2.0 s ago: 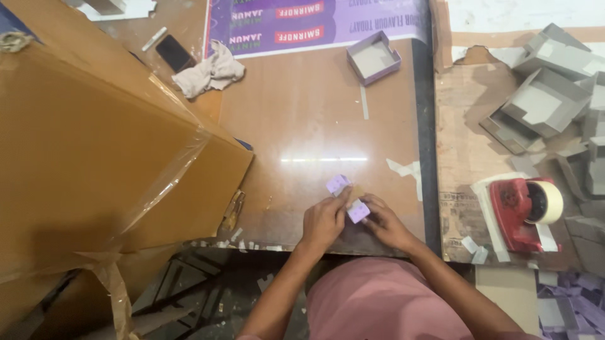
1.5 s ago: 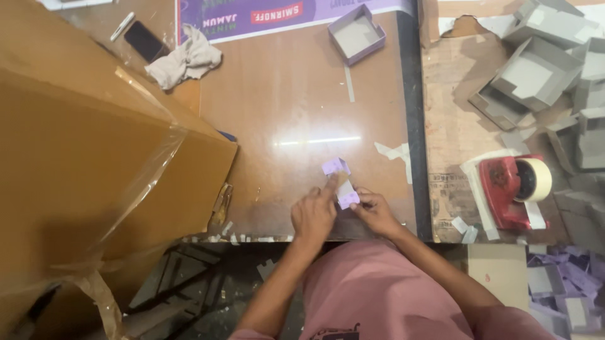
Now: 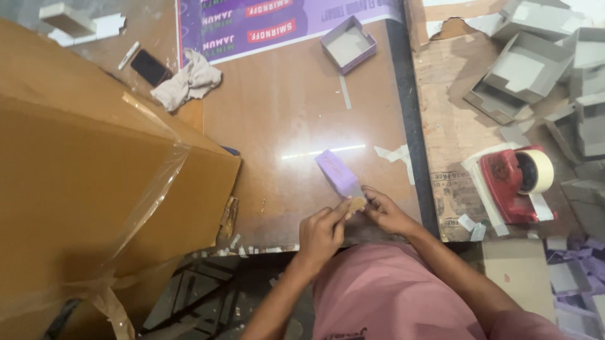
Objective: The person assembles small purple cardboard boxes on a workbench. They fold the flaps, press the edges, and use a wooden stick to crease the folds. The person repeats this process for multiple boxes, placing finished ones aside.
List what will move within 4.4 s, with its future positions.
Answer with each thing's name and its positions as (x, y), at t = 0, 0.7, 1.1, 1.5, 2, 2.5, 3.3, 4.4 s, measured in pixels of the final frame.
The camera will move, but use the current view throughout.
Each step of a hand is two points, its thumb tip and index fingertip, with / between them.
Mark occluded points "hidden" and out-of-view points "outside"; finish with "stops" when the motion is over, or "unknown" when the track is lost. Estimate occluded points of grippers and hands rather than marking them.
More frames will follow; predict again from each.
small purple cardboard box: (338, 175) (356, 186) (358, 187) (355, 190) (343, 187) (351, 183) (358, 182) (352, 184)
flat wooden stick: (350, 208) (357, 203) (340, 166) (347, 188) (336, 202) (359, 206) (340, 159) (330, 190)
left hand: (342, 217)/(349, 196) (354, 208)/(360, 189) (336, 182)/(341, 155) (347, 203)/(352, 179) (333, 208)/(331, 189) (354, 212)/(358, 194) (333, 167)/(337, 149) (325, 194)/(330, 184)
right hand: (360, 207)/(352, 198) (369, 205)/(360, 191) (369, 203)/(357, 194) (368, 204)/(359, 197) (360, 212)/(351, 202) (368, 203)/(356, 196) (367, 201)/(360, 202) (379, 189)/(397, 155)

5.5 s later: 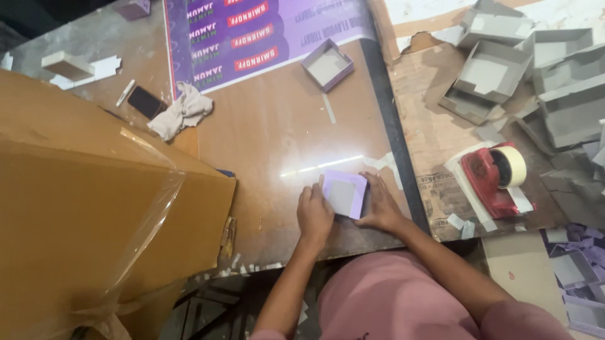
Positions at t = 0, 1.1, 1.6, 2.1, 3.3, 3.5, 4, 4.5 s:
small purple cardboard box: (344, 195) (352, 193) (363, 190) (363, 182) (366, 183) stops
flat wooden stick: (320, 186) (355, 216) (326, 198) (333, 179) (371, 199) (356, 186) (312, 173) (282, 188)
left hand: (322, 200)/(320, 187) (352, 224)/(356, 219) (319, 211)/(323, 196) (332, 186)/(329, 166) (371, 212)/(379, 188) (359, 197)/(366, 177) (321, 171)/(319, 163) (342, 195)/(341, 181)
right hand: (355, 222)/(364, 172) (362, 219)/(365, 173) (377, 197)/(376, 180) (369, 193)/(384, 169) (369, 206)/(373, 173) (369, 208)/(372, 175) (373, 208)/(367, 182) (384, 208)/(361, 193)

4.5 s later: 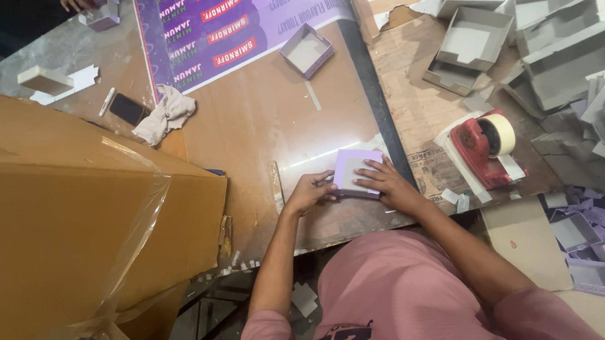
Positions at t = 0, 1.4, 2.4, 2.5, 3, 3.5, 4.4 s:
small purple cardboard box: (358, 173) (368, 169) (372, 172) (372, 173) (372, 170) (374, 170) (374, 182)
left hand: (335, 185)/(334, 172) (349, 178)/(345, 165) (355, 186)/(349, 172) (355, 186)/(349, 172) (355, 187)/(349, 172) (358, 188)/(352, 175) (359, 191)/(353, 181)
right hand: (379, 194)/(354, 181) (393, 175)/(386, 165) (386, 193)/(384, 179) (388, 192)/(385, 181) (387, 191)/(387, 182) (397, 183)/(391, 179) (396, 165)/(390, 168)

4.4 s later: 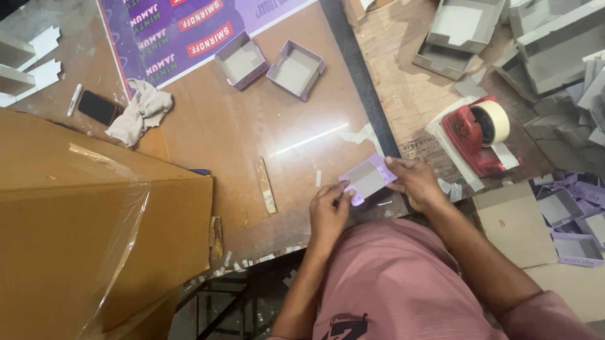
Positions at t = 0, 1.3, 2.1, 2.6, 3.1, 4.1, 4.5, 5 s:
small purple cardboard box: (368, 179) (343, 187) (347, 189) (348, 190) (348, 189) (352, 189) (514, 261) hidden
left hand: (353, 192)/(346, 180) (318, 197)/(318, 201) (320, 193)/(318, 186) (321, 197)/(323, 194) (324, 199)/(325, 197) (313, 193)/(304, 182) (292, 187)/(268, 182) (282, 189)/(268, 185)
right hand: (390, 160)/(383, 162) (352, 170)/(351, 159) (342, 171)/(342, 160) (336, 164)/(338, 163) (334, 166)/(343, 167) (373, 171)/(368, 156) (511, 274)/(516, 260) (545, 214)/(528, 210)

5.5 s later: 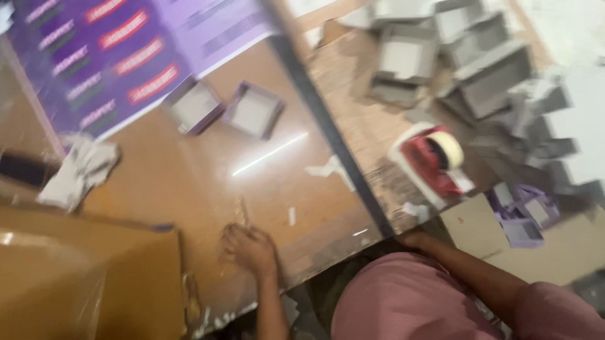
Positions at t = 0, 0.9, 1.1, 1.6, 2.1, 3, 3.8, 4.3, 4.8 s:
flat wooden stick: (243, 221) (248, 220) (244, 226) (254, 221) (281, 196) (313, 206) (316, 212) (319, 210) (306, 209)
small purple cardboard box: (253, 110) (253, 110) (253, 110) (277, 190) (303, 207) (292, 200) (297, 199) (299, 200) (303, 201)
left hand: (251, 226)/(233, 223) (253, 228)/(238, 228) (247, 230)/(233, 232) (256, 225)/(241, 224) (276, 204)/(274, 197) (312, 218)/(308, 199) (312, 225)/(313, 204) (311, 216)/(312, 199) (303, 218)/(302, 201)
right hand: (383, 233)/(389, 234) (279, 210)/(276, 199) (254, 166)/(248, 147) (297, 200)/(291, 195) (318, 212)/(308, 207) (312, 208)/(308, 211) (317, 215)/(311, 215) (318, 215)/(310, 212) (322, 221)/(312, 211)

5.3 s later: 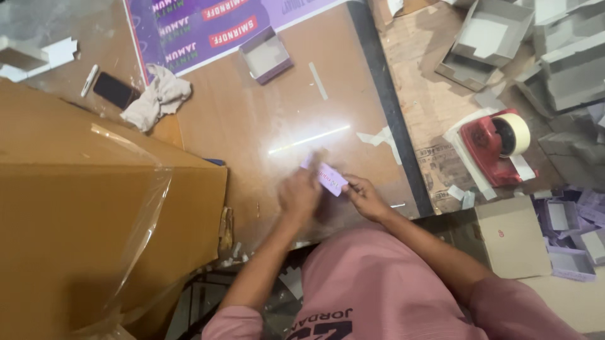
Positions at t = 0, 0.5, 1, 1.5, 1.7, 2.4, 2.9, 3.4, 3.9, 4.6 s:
flat wooden stick: (317, 162) (300, 170) (322, 179) (317, 167) (324, 184) (338, 191) (301, 164) (317, 182) (323, 151) (312, 132)
small purple cardboard box: (326, 177) (323, 171) (330, 175) (332, 179) (328, 175) (327, 185) (326, 186) (334, 167) (341, 168) (339, 163)
left hand: (318, 176)/(321, 158) (297, 184)/(298, 175) (323, 189)/(326, 169) (313, 180)/(317, 158) (317, 189)/(319, 172) (327, 201)/(332, 182) (301, 173)/(297, 154) (315, 189)/(316, 183) (326, 152)/(328, 140) (327, 141)/(338, 136)
right hand: (344, 188)/(337, 183) (345, 200)/(339, 192) (343, 195)/(335, 189) (342, 195)/(334, 187) (342, 199)/(335, 192) (339, 203)/(332, 197) (339, 202)/(331, 191) (367, 163)/(364, 159) (335, 199)/(368, 148) (339, 191)/(369, 146)

